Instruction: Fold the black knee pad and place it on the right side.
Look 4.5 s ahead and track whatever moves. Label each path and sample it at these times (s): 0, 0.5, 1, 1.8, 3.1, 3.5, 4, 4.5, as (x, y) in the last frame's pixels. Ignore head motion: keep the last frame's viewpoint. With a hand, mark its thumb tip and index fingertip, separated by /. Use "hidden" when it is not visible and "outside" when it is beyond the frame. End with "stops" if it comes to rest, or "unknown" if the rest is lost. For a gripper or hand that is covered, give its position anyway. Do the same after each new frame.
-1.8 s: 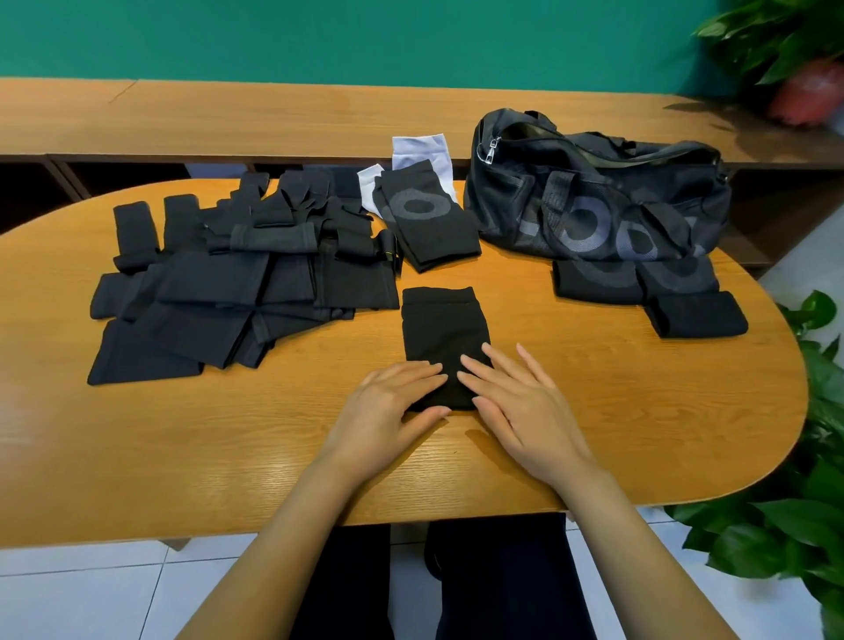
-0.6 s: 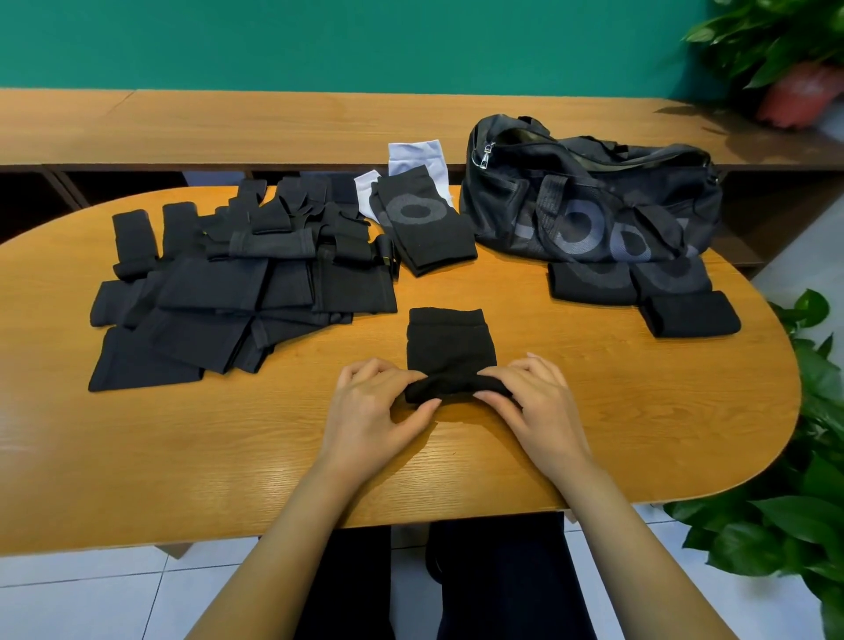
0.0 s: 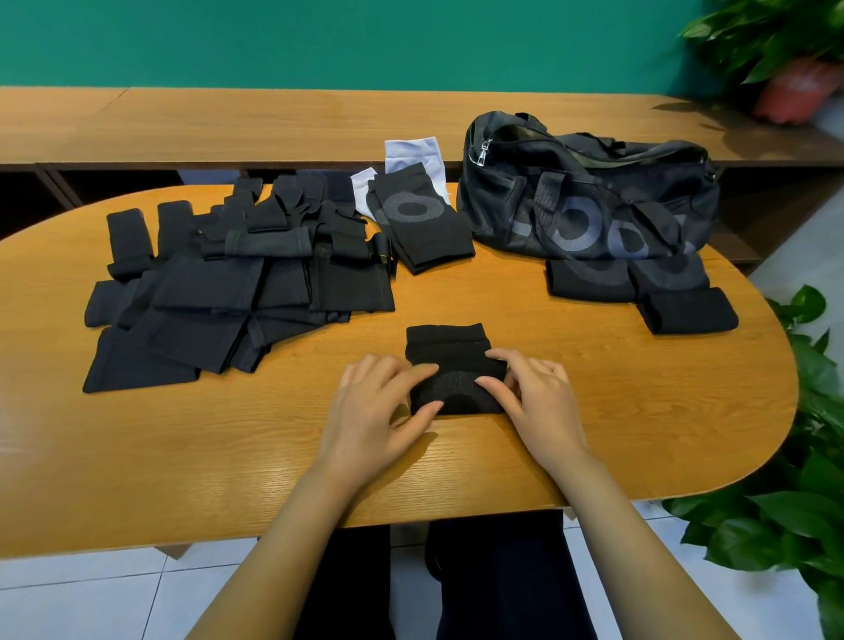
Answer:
black knee pad with gray ring: (454, 371) (450, 365) (446, 368) (459, 375) (604, 317) (607, 312) (616, 312) (616, 312)
left hand: (438, 401)/(432, 362) (454, 415)/(453, 363) (433, 392)/(437, 362) (432, 390)/(425, 344) (404, 365)/(409, 348) (403, 353)/(407, 338) (398, 322)/(392, 305) (396, 320)/(390, 306)
right hand: (481, 375)/(488, 345) (468, 383)/(462, 364) (457, 404)/(462, 362) (478, 366)/(484, 322) (587, 320)/(609, 311) (562, 311)/(581, 293) (438, 283)/(448, 267) (433, 284)/(439, 271)

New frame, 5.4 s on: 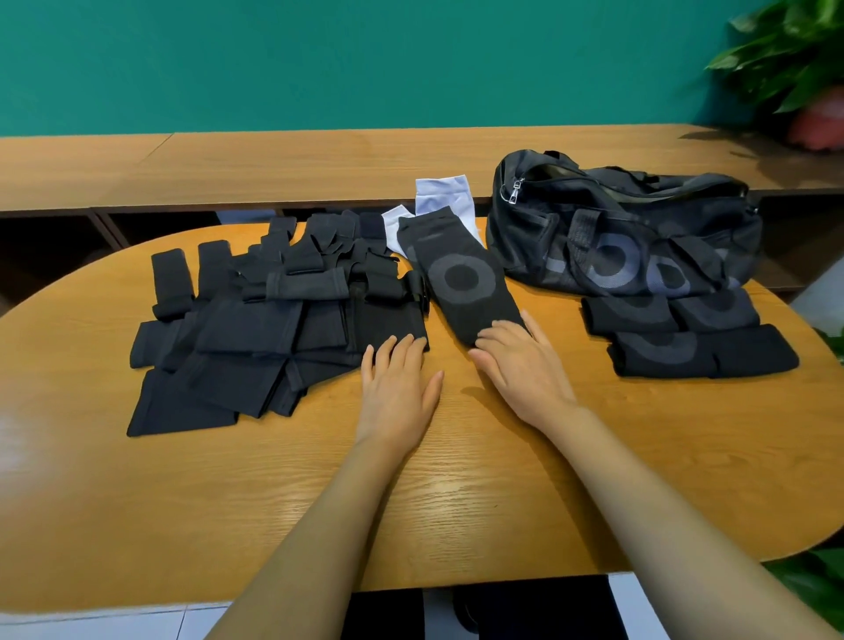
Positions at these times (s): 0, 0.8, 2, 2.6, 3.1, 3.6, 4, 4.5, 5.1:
black knee pad with gray ring: (466, 281) (475, 374) (478, 392) (477, 396) (482, 407) (480, 396) (479, 397) (476, 405) (485, 422)
left hand: (439, 366)/(421, 333) (442, 425)/(447, 414) (493, 469)/(486, 412) (476, 451)/(474, 418) (484, 453)/(474, 413) (481, 438)/(474, 392) (485, 441)/(471, 384) (480, 446)/(476, 412) (481, 434)/(467, 384)
right hand: (474, 345)/(476, 341) (502, 460)/(503, 414) (509, 444)/(495, 406) (490, 471)/(486, 417) (513, 437)/(508, 401) (495, 390)/(497, 361) (494, 449)/(486, 393) (490, 459)/(481, 407) (503, 425)/(497, 388)

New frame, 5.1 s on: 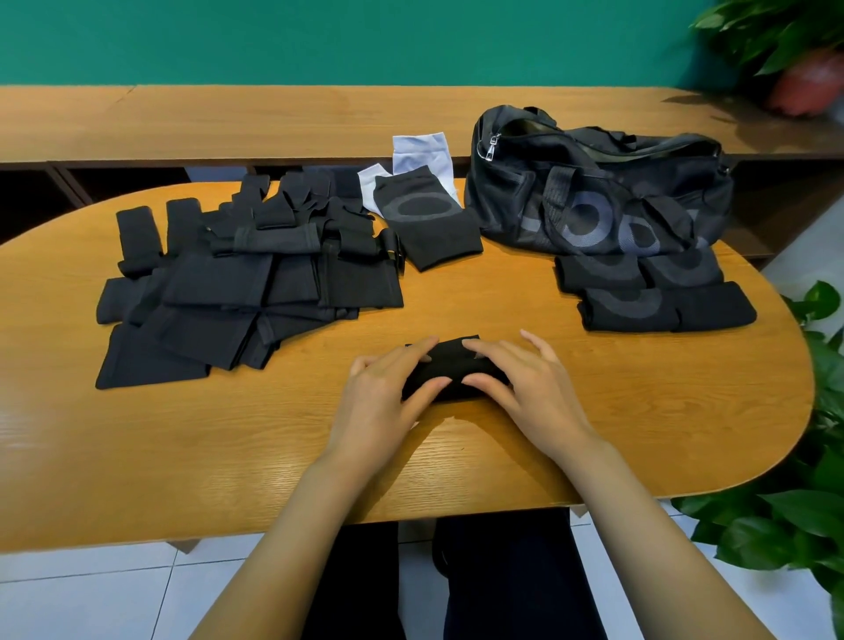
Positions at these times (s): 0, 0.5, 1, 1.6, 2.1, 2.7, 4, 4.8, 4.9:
black knee pad with gray ring: (451, 368) (462, 361) (461, 349) (471, 325) (605, 237) (613, 259) (607, 265) stops
black knee pad with gray oval: (427, 215) (427, 215) (427, 215) (427, 215) (427, 215) (427, 215) (468, 304) (465, 319) (465, 321)
left hand: (446, 379)/(435, 333) (456, 389)/(449, 338) (455, 370)/(445, 328) (448, 334)/(442, 313) (445, 322)/(422, 290) (442, 320)/(425, 293) (426, 327)/(421, 308) (440, 375)/(445, 362) (444, 380)/(446, 363)
right hand: (468, 370)/(465, 338) (475, 334)/(468, 311) (465, 375)/(463, 330) (449, 380)/(458, 346) (577, 276)/(604, 269) (551, 285)/(554, 279) (472, 367)/(460, 352) (498, 396)/(495, 363) (508, 393)/(499, 368)

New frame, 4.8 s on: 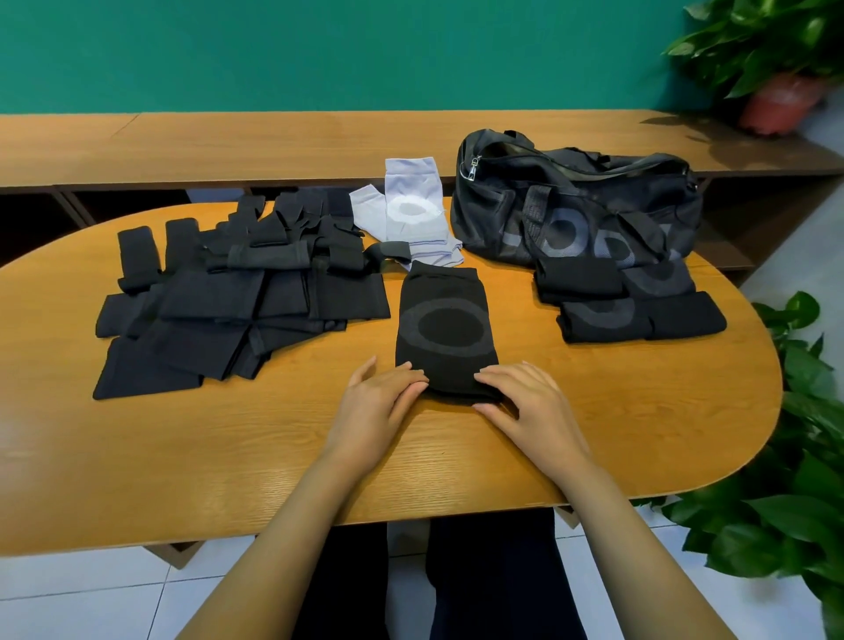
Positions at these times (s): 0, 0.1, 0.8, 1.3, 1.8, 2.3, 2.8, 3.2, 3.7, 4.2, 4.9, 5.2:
black knee pad with gray oval: (446, 330) (446, 331) (453, 355) (453, 353) (454, 353) (450, 353) (454, 372) (458, 371) (457, 363) (455, 367) (446, 382) (454, 367)
left hand: (421, 383)/(427, 371) (424, 387)/(428, 372) (418, 388)/(412, 337) (448, 416)/(448, 371) (433, 401)/(436, 379) (429, 393)/(432, 386) (426, 395)/(424, 346) (440, 408)/(444, 380) (450, 415)/(445, 361) (434, 395)/(435, 377) (412, 364)/(401, 345) (435, 396)/(432, 355)
right hand: (477, 403)/(475, 372) (487, 400)/(479, 376) (490, 388)/(497, 347) (470, 400)/(463, 376) (463, 413)/(463, 377) (475, 399)/(469, 375) (488, 389)/(487, 353) (498, 378)/(490, 355) (475, 392)/(463, 361) (464, 406)/(476, 344) (482, 364)/(488, 340) (476, 365)/(485, 343)

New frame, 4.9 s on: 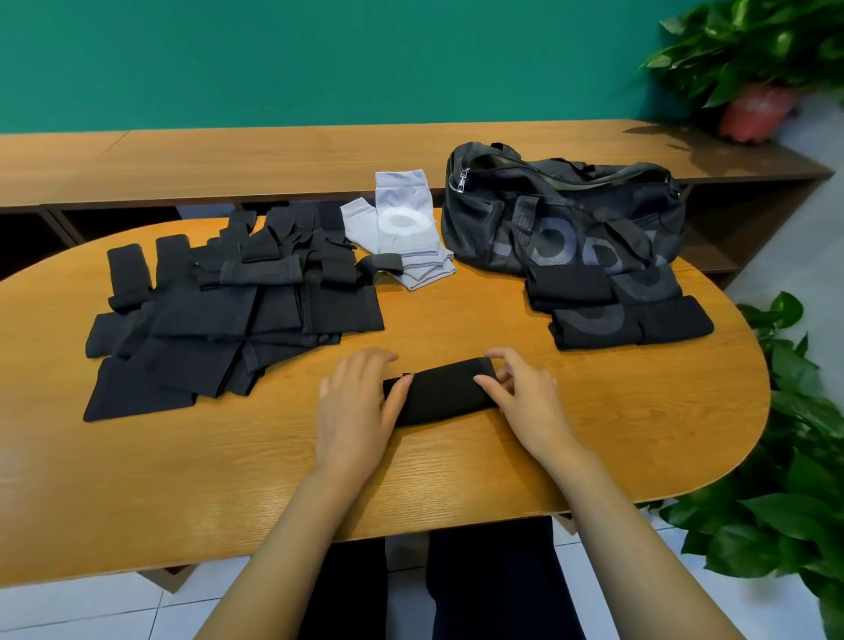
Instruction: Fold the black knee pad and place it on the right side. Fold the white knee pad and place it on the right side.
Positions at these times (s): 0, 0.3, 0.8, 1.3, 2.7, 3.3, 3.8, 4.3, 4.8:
black knee pad with gray oval: (442, 392) (449, 377) (456, 350) (663, 255) (656, 288) stops
white knee pad: (406, 218) (406, 218) (406, 218) (406, 218) (406, 218) (418, 231) (438, 283) (440, 276) (423, 345)
stack of white knee pads: (363, 226) (363, 226) (363, 226) (363, 226) (363, 226) (381, 245) (438, 363) (443, 356) (440, 280)
left hand: (407, 376)/(396, 357) (431, 407)/(427, 365) (423, 353)/(418, 328) (441, 342)/(423, 319) (409, 327)/(394, 310) (404, 325)/(390, 311) (403, 329)/(403, 339) (417, 336)/(423, 313) (380, 420)/(392, 401)
right hand: (477, 373)/(482, 349) (470, 375)/(479, 353) (442, 389)/(453, 371) (632, 281)/(647, 292) (454, 297)/(456, 276) (422, 287)/(424, 271) (458, 352)/(450, 340) (449, 363)/(446, 351) (478, 343)/(463, 333)

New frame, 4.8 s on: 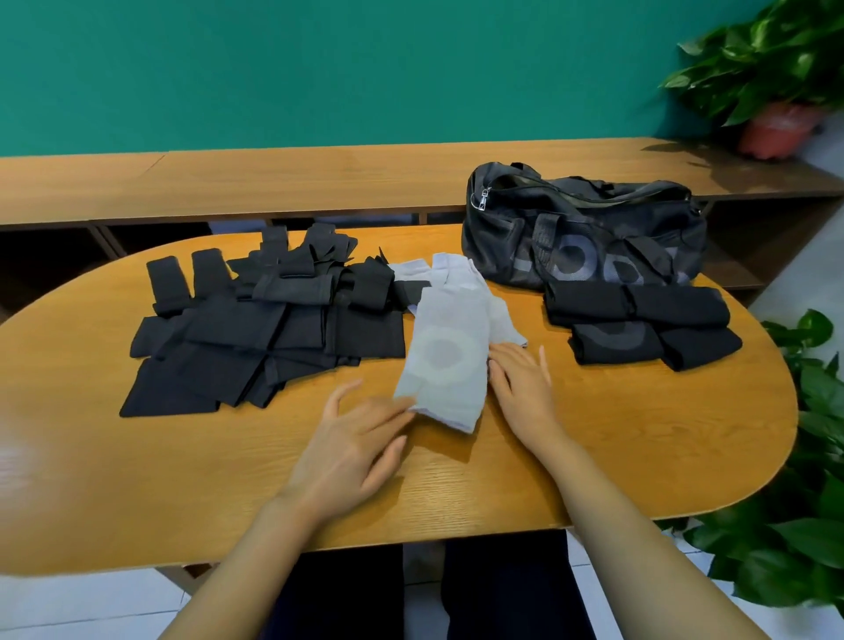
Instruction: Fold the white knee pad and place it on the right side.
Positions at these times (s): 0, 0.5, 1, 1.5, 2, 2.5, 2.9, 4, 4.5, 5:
white knee pad: (446, 358) (435, 391) (428, 383) (428, 383) (428, 383) (423, 388) (411, 403) (415, 408) (420, 426) (420, 423)
black brace with straps: (369, 310) (369, 310) (371, 300) (376, 298) (362, 298) (348, 305) stops
left hand: (404, 430)/(415, 411) (404, 396)/(407, 387) (410, 280)/(407, 281) (388, 294)/(379, 296) (367, 283)/(363, 268) (411, 354)/(407, 334) (405, 441)/(397, 395) (393, 465)/(398, 459) (391, 460)/(368, 421) (422, 503)/(419, 450)
right hand: (498, 357)/(483, 347) (488, 359)/(475, 357) (439, 286)/(430, 278) (434, 303)/(434, 288) (438, 302)/(439, 289) (446, 349)/(445, 321) (462, 410)/(468, 361) (480, 437)/(457, 446) (464, 465)/(484, 458) (439, 488)/(436, 447)

